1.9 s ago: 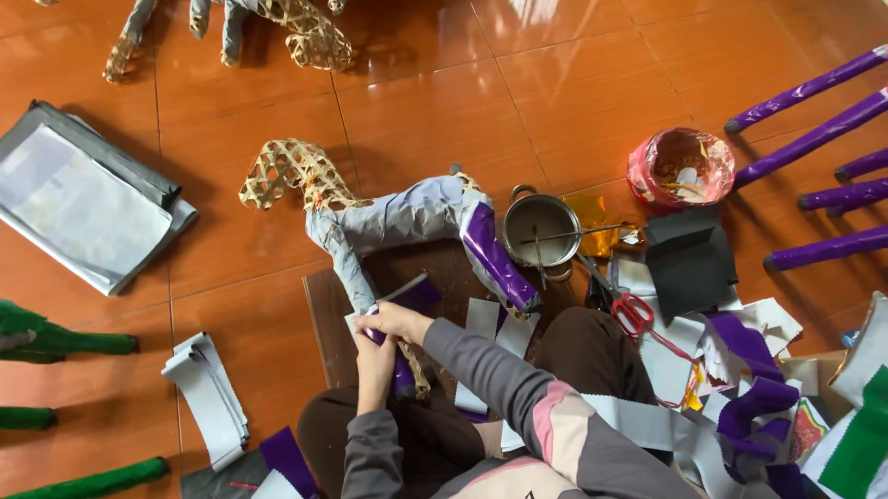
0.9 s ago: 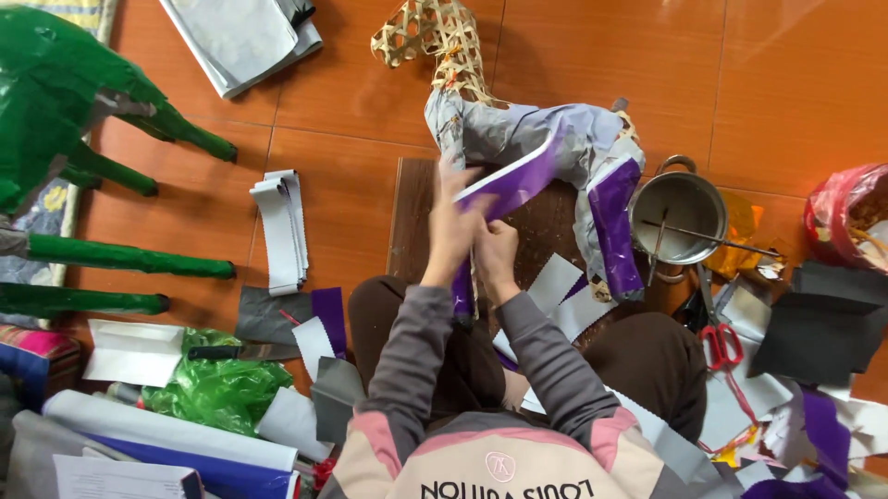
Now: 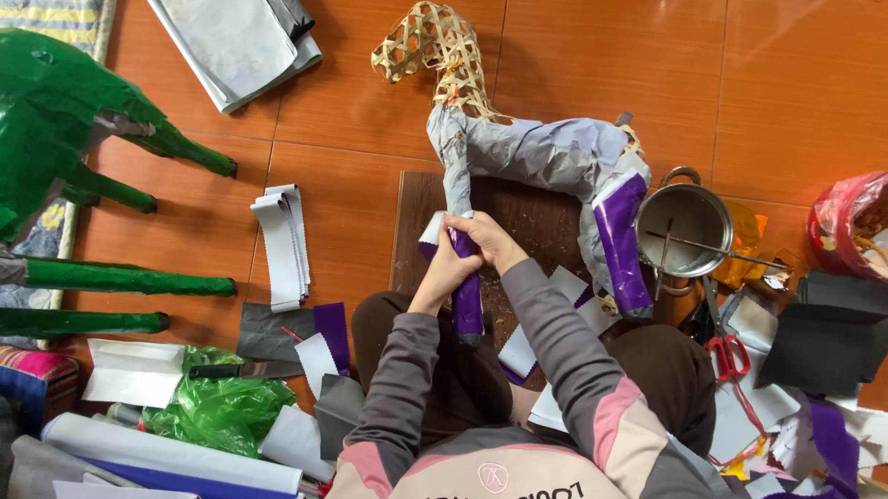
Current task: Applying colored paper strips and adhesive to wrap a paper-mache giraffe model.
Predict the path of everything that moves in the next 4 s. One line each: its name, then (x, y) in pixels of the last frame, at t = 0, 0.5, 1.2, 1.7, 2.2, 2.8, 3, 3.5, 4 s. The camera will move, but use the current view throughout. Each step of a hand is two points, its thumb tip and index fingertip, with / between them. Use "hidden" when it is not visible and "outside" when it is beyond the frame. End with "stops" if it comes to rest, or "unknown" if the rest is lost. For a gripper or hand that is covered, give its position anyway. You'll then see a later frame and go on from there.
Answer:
purple paper strip with white backing: (444, 234) (439, 193) (448, 189) (436, 176) (447, 188) stops
wooden glue stick: (665, 251) (665, 251) (692, 257) (628, 256) (517, 227) (488, 232) (498, 207) (475, 229) (498, 211)
left hand: (482, 256)/(445, 212) (438, 195)/(396, 159) (452, 199)/(445, 184) (437, 187)/(438, 168) (446, 200)/(444, 174) stops
right hand: (446, 217)/(444, 221) (461, 205)/(473, 191) (655, 264)/(657, 261) (634, 285)/(619, 285) (545, 265)/(541, 252) (514, 252)/(510, 240) (525, 237)/(524, 224) (509, 255)/(505, 247) (521, 237)/(516, 229)

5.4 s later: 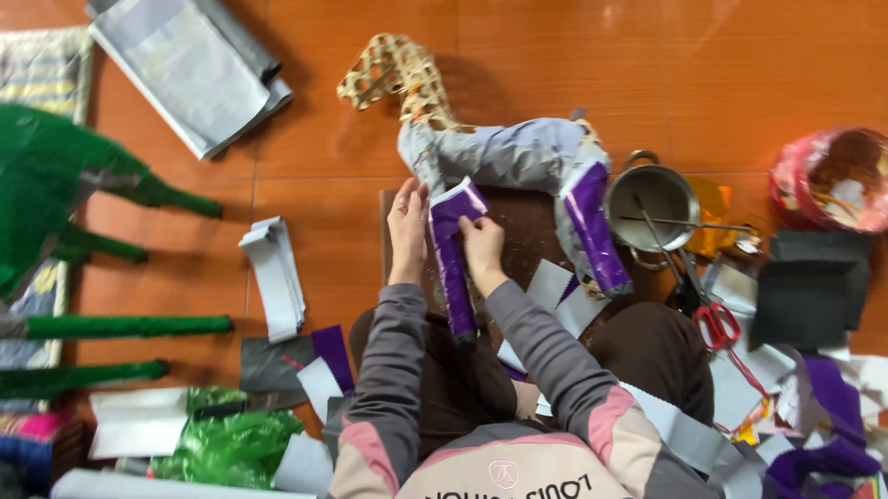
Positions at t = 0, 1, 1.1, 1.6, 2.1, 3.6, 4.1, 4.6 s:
paper-mache giraffe model: (493, 152) (472, 161) (471, 161) (467, 163) (472, 170) (468, 190) (423, 192) (392, 193)
purple paper strip with white backing: (458, 205) (434, 219) (435, 225) (436, 232) (444, 239) (507, 232) (477, 235) (456, 237)
left hand: (413, 192)/(413, 178) (457, 228)/(415, 207) (460, 236)/(407, 209) (406, 223)/(437, 220) (451, 211)/(460, 201) (469, 275)/(449, 249) unknown
right hand: (460, 217)/(460, 227) (433, 210)/(442, 212) (434, 208)/(439, 214) (440, 212)/(426, 218) (444, 313)/(454, 279) (711, 298)/(712, 295) (741, 304)/(760, 303) (761, 295)/(773, 302)

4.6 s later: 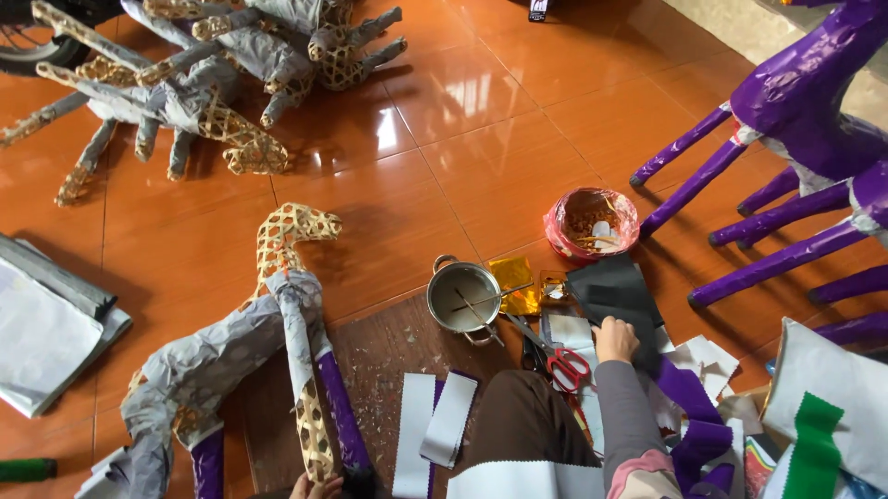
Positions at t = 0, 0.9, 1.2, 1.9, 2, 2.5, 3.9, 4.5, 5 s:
paper-mache giraffe model: (229, 353) (208, 365) (189, 386) stops
purple paper strip with white backing: (330, 371) (325, 378) (316, 382) (316, 382) (316, 382) (316, 382) hidden hidden hidden
black paper sheet: (616, 302) (617, 308) (633, 312) (459, 444) (462, 441) (438, 484) outside (337, 473) (320, 470)
black paper sheet: hidden hidden hidden (497, 462) (503, 456) (533, 417) (626, 331) stops
left hand: (320, 460)/(316, 454) (330, 478)/(335, 472) (359, 483)/(367, 473) (447, 441)/(439, 427) (440, 447)/(437, 418) (428, 464)/(429, 442) (345, 488)/(367, 475) (309, 460)/(340, 439) (361, 461)/(352, 448)
right hand: (594, 323)/(606, 325) (646, 302)/(650, 301) (675, 304)/(674, 297) (490, 420)/(488, 410) (487, 420)/(484, 410) (552, 376)/(554, 369) (401, 480)/(396, 457) (374, 496)/(349, 487) (352, 458)/(352, 439)

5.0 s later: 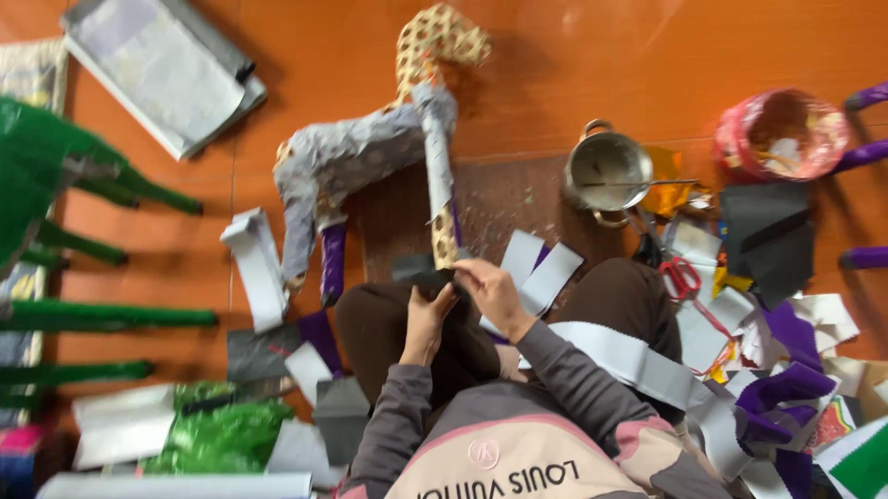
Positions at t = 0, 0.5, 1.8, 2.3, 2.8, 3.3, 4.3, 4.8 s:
paper-mache giraffe model: (364, 144) (364, 144) (365, 153) (354, 165) (362, 163) (362, 161) (376, 160) (371, 165)
black paper sheet: (427, 279) (444, 272) (439, 284) (457, 296) (466, 296) (456, 291) (445, 284) (441, 287)
left hand: (450, 288)/(441, 276) (436, 281)/(435, 274) (438, 265)/(436, 255) (453, 265)/(437, 238) (461, 263)/(453, 248) (455, 262)/(449, 245) (454, 259)/(457, 257) (455, 265)/(450, 256)
right hand: (457, 277)/(460, 261) (494, 298)/(489, 270) (438, 257)/(444, 249) (444, 260)/(446, 255) (466, 323)/(466, 325) (461, 277)/(470, 274) (450, 258)/(455, 248) (458, 256)/(454, 256)

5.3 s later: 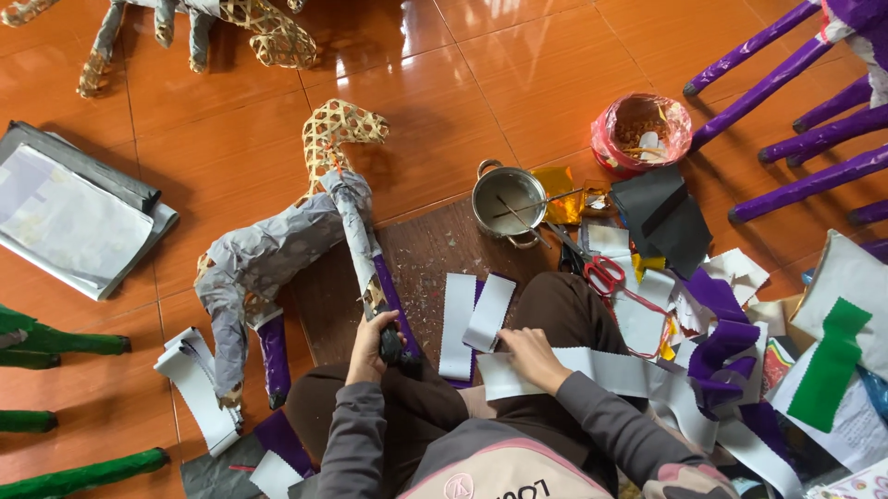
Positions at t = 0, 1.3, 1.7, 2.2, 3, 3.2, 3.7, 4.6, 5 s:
long purple paper strip with white backing: (604, 370) (589, 265) (542, 292) (530, 285) (524, 283) (520, 286) (523, 292) (513, 282) (499, 285)
left hand: (395, 313)/(387, 309) (395, 311)/(391, 315) (384, 307)/(399, 308) (356, 309)/(388, 310) (372, 330)/(375, 325) (366, 331)/(375, 331) (378, 330)/(365, 321) (412, 324)/(397, 317) (416, 332)/(402, 313)
right hand: (510, 356)/(501, 339) (472, 210)/(472, 212) (405, 326)/(387, 303) (392, 345)/(373, 326) (431, 318)/(426, 330) (428, 311)/(419, 313) (432, 313)/(422, 325) (427, 324)/(425, 341) (377, 318)/(393, 324)

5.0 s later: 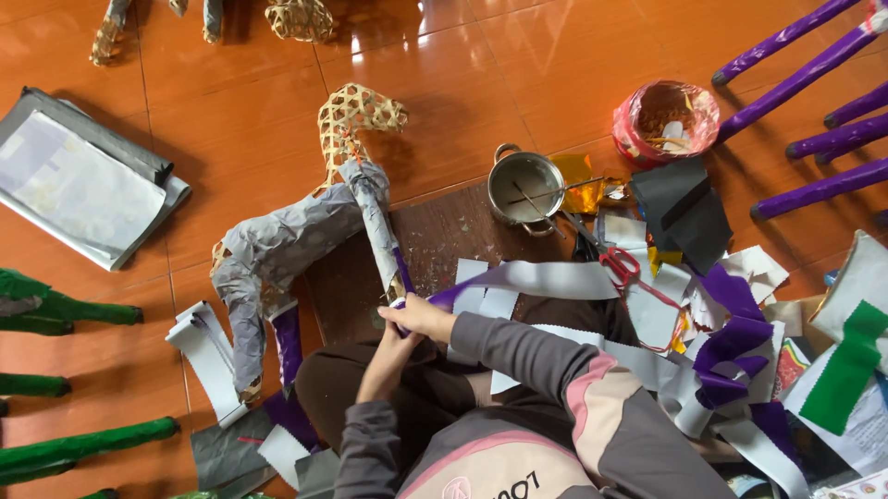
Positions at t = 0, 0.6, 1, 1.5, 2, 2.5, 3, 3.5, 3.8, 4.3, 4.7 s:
long purple paper strip with white backing: (506, 277) (445, 287) (364, 308) (357, 328) (440, 213) (453, 261) (434, 273) (314, 241) (445, 243) (409, 272) (404, 273)
left hand: (421, 325)/(407, 305) (400, 331)/(366, 316) (357, 357)/(360, 355) (361, 343)/(363, 339) (439, 276)/(425, 251) (416, 309)/(403, 304) (423, 314)/(380, 290) (345, 237)/(327, 223) (432, 258)/(411, 222) (406, 295)/(387, 289) (411, 300)/(382, 280)
right hand: (382, 309)/(398, 315) (382, 313)/(379, 312) (384, 314)/(379, 308) (384, 314)/(379, 311) (423, 297)/(419, 283) (427, 307)/(427, 315) (386, 291)/(386, 303) (376, 303)/(390, 272) (419, 278)/(410, 271) (415, 292)/(419, 300) (376, 273)/(379, 283)

